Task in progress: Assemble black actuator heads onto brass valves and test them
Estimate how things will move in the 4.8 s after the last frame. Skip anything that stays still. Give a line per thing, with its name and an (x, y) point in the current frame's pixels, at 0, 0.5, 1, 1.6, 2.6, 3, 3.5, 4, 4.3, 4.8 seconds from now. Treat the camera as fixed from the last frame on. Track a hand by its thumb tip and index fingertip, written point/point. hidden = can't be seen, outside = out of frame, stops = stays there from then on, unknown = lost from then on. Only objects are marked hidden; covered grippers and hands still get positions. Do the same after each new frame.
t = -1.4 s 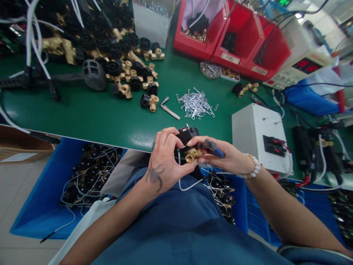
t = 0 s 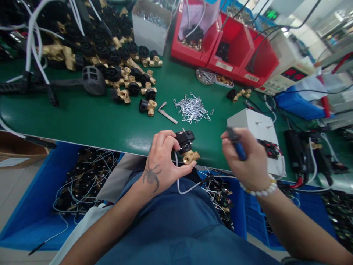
black actuator head with brass valve: (185, 146) (186, 147) (186, 146) (181, 143) (184, 146) (197, 153) (222, 164) (229, 168) (246, 184) (248, 192)
blue-handled cutting pliers: (236, 144) (213, 149) (232, 143) (237, 126) (233, 143) (204, 140) (204, 140) (204, 140) hidden hidden
left hand: (189, 159)/(179, 151) (189, 159)/(178, 153) (188, 159)/(179, 153) (185, 156)/(172, 150) (188, 160)/(177, 151) (197, 166)/(192, 161) (215, 183)/(221, 171) (246, 158)/(225, 150) (273, 178)/(233, 160) (260, 179)/(237, 165)
right hand: (221, 145)/(215, 140) (220, 148)/(213, 144) (219, 145)/(214, 143) (213, 137)/(214, 136) (213, 142)/(210, 135) (211, 147)/(200, 127) (233, 169)/(219, 132) (277, 113)/(279, 107) (252, 119)/(254, 116) (264, 111)/(260, 115)

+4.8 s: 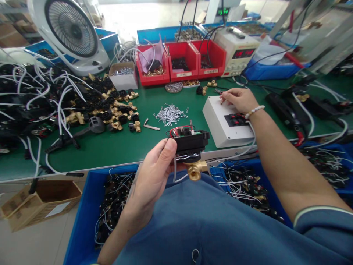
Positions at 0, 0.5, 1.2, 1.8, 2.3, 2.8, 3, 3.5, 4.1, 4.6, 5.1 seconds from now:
left hand: (174, 136)/(188, 138) (187, 146)/(186, 136) (193, 152)/(183, 135) (179, 139)/(188, 135) unknown
right hand: (221, 94)/(220, 98) (221, 93)/(220, 98) (221, 95)/(220, 102) (222, 93)/(221, 102) (222, 92)/(221, 102) (222, 93)/(222, 102) (223, 93)/(222, 102) (225, 86)/(221, 103) stops

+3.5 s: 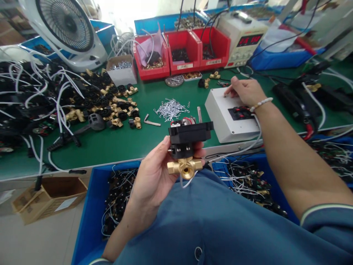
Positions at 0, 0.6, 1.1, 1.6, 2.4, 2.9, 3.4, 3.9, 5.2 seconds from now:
black actuator head with brass valve: (188, 144) (186, 144) (184, 145) (184, 146) (182, 144) (167, 151) (157, 155) (178, 138) (180, 144)
left hand: (170, 135)/(190, 131) (167, 134)/(191, 135) (164, 135)/(189, 138) (164, 136)/(189, 139) (163, 135)/(186, 135) (162, 136)/(184, 139) (159, 137)/(179, 141) (172, 138)/(158, 119) (164, 132)/(174, 131)
right hand: (229, 77)/(224, 95) (230, 79)/(225, 94) (230, 79)/(224, 95) (228, 78)/(224, 93) (227, 84)/(221, 90) (220, 94)/(219, 91) (220, 93)/(220, 92) (224, 88)/(221, 92) (225, 87)/(222, 91)

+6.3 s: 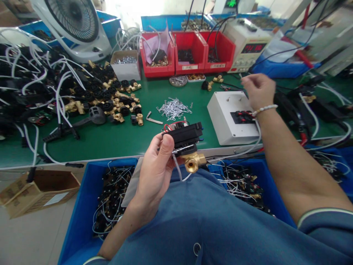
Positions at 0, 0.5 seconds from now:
black actuator head with brass valve: (185, 144) (155, 139)
left hand: (172, 129)/(178, 129) (151, 131)/(148, 130)
right hand: (247, 78)/(247, 81) (196, 166)/(190, 161)

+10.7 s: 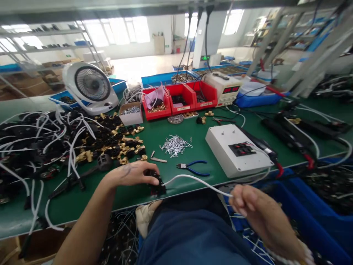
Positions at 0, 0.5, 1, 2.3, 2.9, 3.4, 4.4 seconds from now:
black actuator head with white cable: (156, 182) (154, 166) (154, 166) (154, 166) (154, 166) (154, 169) (182, 179)
white test cable with black connector: (256, 180) (256, 180) (268, 178) (251, 169) (249, 164) (235, 180) (235, 180)
left hand: (159, 182)/(160, 176) (226, 196)/(228, 191) (212, 190)/(211, 183) (197, 189)/(200, 184) (199, 189)/(203, 185) (156, 165)/(151, 160) (195, 193)/(178, 166)
right hand: (249, 188)/(253, 209) (222, 233)/(211, 214) (251, 176)/(257, 177) (228, 181)/(224, 174) (218, 182)/(215, 178) (231, 212)/(224, 211) (222, 124)/(223, 133)

